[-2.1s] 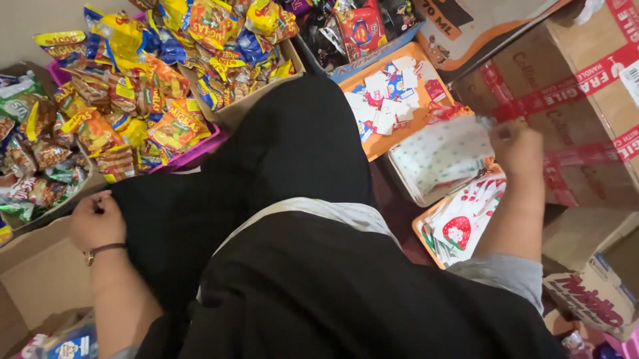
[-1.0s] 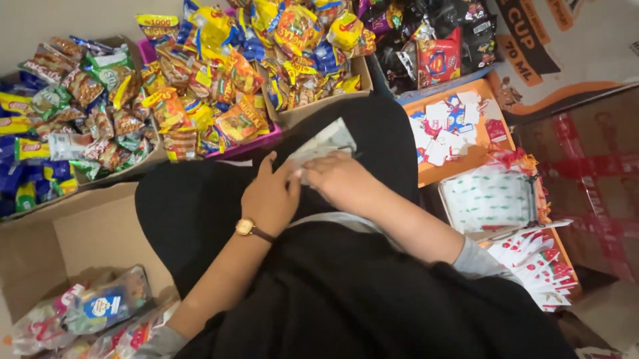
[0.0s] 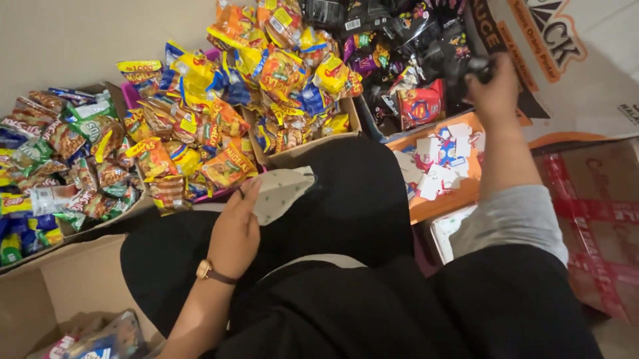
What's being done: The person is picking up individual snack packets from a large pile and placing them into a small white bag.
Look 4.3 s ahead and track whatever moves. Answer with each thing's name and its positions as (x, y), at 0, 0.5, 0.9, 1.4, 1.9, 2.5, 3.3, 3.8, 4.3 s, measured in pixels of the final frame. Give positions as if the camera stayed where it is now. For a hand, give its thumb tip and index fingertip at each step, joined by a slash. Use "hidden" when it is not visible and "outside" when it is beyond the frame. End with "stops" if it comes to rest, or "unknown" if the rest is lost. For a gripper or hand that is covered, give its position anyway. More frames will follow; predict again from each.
white patterned drawstring bag: (280, 192) (289, 211) (262, 274) (178, 292) (245, 285) (263, 249) (252, 238) (256, 244) (265, 271)
black snack packet: (467, 72) (351, 120) (255, 261) (232, 300) hidden hidden (247, 233) (247, 238) (247, 269)
yellow snack packet: (334, 76) (334, 76) (334, 76) (334, 76) (334, 76) (334, 76) (340, 72) (323, 83) (264, 223)
left hand: (248, 215)/(261, 180) (259, 233)/(269, 194) (231, 282)/(234, 240) (214, 311)/(211, 271) (265, 315)/(284, 278) (251, 284)/(255, 249) (223, 252)/(234, 217) (224, 258)/(234, 222) (235, 284)/(237, 246)
right hand: (468, 77)/(486, 60) (392, 130)/(403, 117) (286, 263)/(287, 252) (255, 309)/(257, 301) (246, 313)/(246, 308) (255, 285)/(262, 280) (339, 76)/(356, 81) (331, 87)/(339, 84) (281, 252)/(255, 197)

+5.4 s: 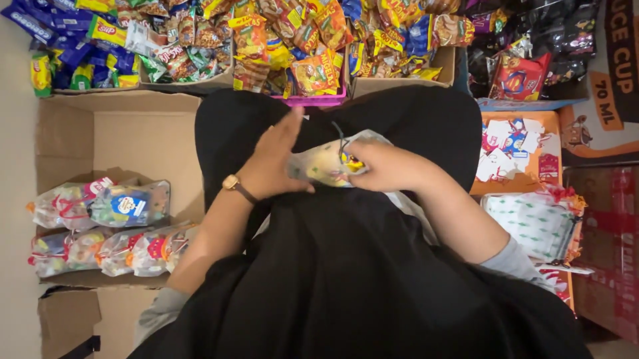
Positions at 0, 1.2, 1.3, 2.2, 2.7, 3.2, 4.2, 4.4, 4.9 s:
white patterned drawstring bag: (326, 164) (346, 165) (344, 164) (310, 125) (310, 89) (307, 80) (292, 106) (305, 112) (295, 109)
black snack packet: hidden hidden hidden hidden (316, 80) (315, 67) hidden hidden hidden
yellow snack packet: (348, 162) hidden hidden (325, 147) (311, 99) (305, 87) (296, 123) (293, 132) (294, 125)
brown and white snack packet: hidden hidden hidden hidden (170, 25) (173, 27) (275, 102) (277, 110) (276, 105)
left hand: (310, 190)/(301, 108) (331, 190)/(338, 194) (317, 185)/(330, 186) (303, 152)/(322, 127) (234, 91)/(222, 63) (204, 57)/(182, 14) (276, 116)/(282, 99) (280, 107)/(291, 93) (271, 116)/(290, 102)
right hand: (344, 180)/(347, 162) (335, 193)/(340, 191) (341, 200)/(338, 190) (352, 153)/(338, 120) (338, 104)/(326, 51) (329, 94)/(325, 44) (314, 134)/(302, 73) (306, 144)/(285, 83) (304, 135)/(284, 69)

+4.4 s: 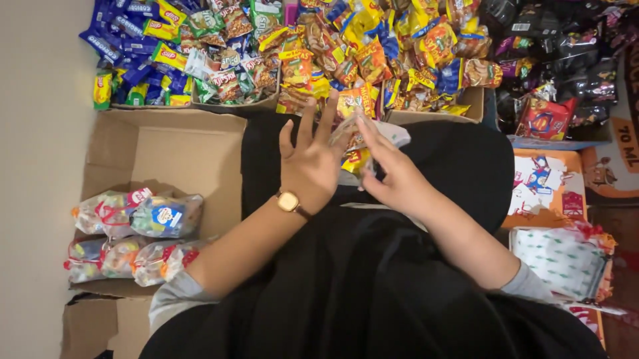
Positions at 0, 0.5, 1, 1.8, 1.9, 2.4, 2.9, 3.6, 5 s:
white patterned drawstring bag: (367, 145) (353, 140) (343, 140) (354, 129) (352, 125) (348, 112) (339, 101) (355, 137) (378, 173)
yellow snack packet: (356, 162) (353, 155) (342, 150) (354, 139) (352, 133) (346, 118) (334, 108) hidden (378, 183)
brown and white snack packet: (354, 143) (346, 137) (338, 133) (343, 117) (339, 110) (330, 87) (322, 75) (359, 115) (382, 166)
green and yellow wafer packet: hidden hidden (134, 93) (134, 93) (134, 93) (134, 93) (141, 88) (343, 130) (392, 159)
left hand: (342, 139)/(353, 127) (324, 145)/(343, 133) (325, 144)/(335, 139) (296, 134)/(296, 99) (269, 113)/(262, 85) (182, 103)/(171, 100) (167, 97)/(155, 80) (323, 145)/(331, 147) (371, 174)/(358, 172)
right hand: (362, 173)/(355, 118) (363, 165)/(358, 107) (368, 160)/(343, 131) (379, 146)/(368, 97) (375, 139)/(366, 89) (367, 126)/(361, 81) (363, 116)/(355, 73) (374, 159)/(361, 101) (399, 178)/(390, 141)

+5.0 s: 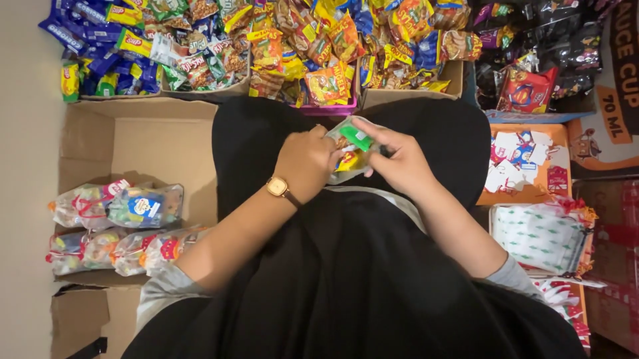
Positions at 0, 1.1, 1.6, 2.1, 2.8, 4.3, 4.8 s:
white patterned drawstring bag: (347, 153) (357, 164) (359, 160) (354, 165) (359, 163) (399, 126) (399, 126)
brown and white snack packet: (343, 145) (356, 157) (352, 156) (351, 164) hidden hidden hidden
green and yellow wafer packet: (355, 137) hidden (374, 151) hidden hidden (419, 113) (421, 117)
left hand: (342, 154)/(329, 153) (349, 162)/(338, 167) (335, 162)/(340, 141) (313, 157)/(305, 166) (340, 163)/(347, 158) (370, 119)/(383, 114) (373, 122)/(383, 116)
right hand: (367, 157)/(355, 119) (369, 152)/(377, 150) (403, 156)/(395, 145) (382, 165)/(377, 156) (394, 160)/(389, 154) (476, 164)/(479, 166) (475, 158)/(479, 153)

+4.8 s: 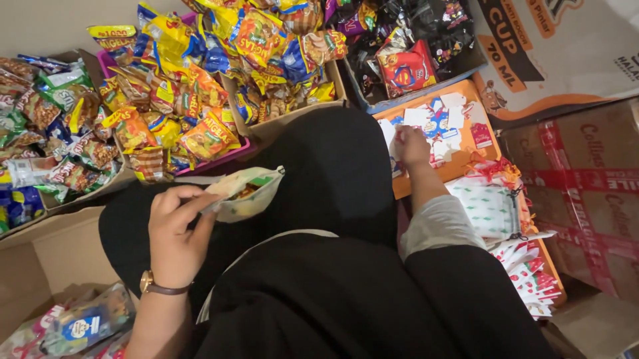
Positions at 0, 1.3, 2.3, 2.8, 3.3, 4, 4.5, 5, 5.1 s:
white patterned drawstring bag: (245, 194) (242, 210) (206, 273) (217, 282) (231, 266) (206, 333) (207, 306) (226, 306) (220, 307)
green and yellow wafer packet: (258, 182) (260, 199) (222, 259) (229, 268) hidden hidden hidden hidden hidden
pink and white gift tag: hidden (416, 132) (257, 256) (263, 256) (268, 256) (251, 290) (238, 317) stops
left hand: (214, 204)/(218, 197) (217, 216)/(220, 211) (172, 280)/(172, 273) (183, 281)/(180, 273) (153, 275)/(163, 270) (204, 340)/(219, 337) (143, 330)/(170, 305) (227, 289)/(233, 244) (223, 290)/(226, 239)
right hand: (396, 140)/(399, 133) (432, 115)/(439, 111) (263, 245)/(247, 232) (279, 245)/(279, 236) (332, 197)/(341, 187) (227, 284)/(219, 263) (233, 256)/(227, 259) (228, 295)/(249, 303) (227, 311)/(244, 314)

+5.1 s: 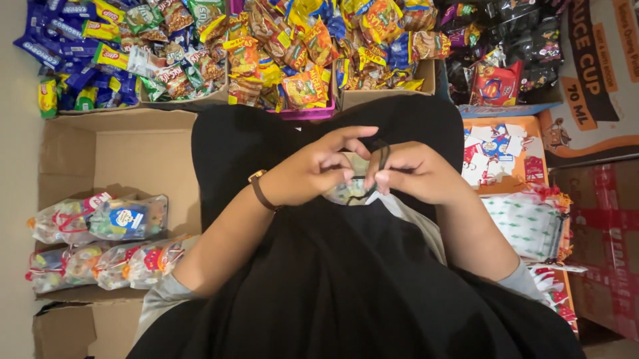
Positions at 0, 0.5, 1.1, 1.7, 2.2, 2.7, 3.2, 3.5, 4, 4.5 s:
white patterned drawstring bag: (350, 182) (344, 179) (338, 167) (354, 181) (348, 160) (291, 160) (227, 162) (131, 170) (151, 215) (155, 216)
pink and white gift tag: (370, 190) (368, 191) (346, 198) (366, 204) (353, 181) (302, 164) (275, 176) (144, 201) (163, 224) (154, 226)
left hand: (349, 174)/(372, 129) (352, 161)/(367, 136) (302, 114)/(307, 103) (367, 215)/(383, 195) (343, 180)/(347, 131) (289, 159)/(273, 112) (233, 169)/(203, 135) (129, 182)/(88, 160) (145, 227)/(136, 203) (146, 226)/(127, 210)
right hand: (372, 175)/(376, 189) (370, 167)/(366, 166) (373, 198)/(363, 198) (361, 169)/(362, 148) (413, 91)/(425, 95) (365, 130)/(369, 124) (295, 179)/(287, 178) (296, 170)/(289, 167) (297, 150)/(295, 143) (309, 142)/(304, 134)

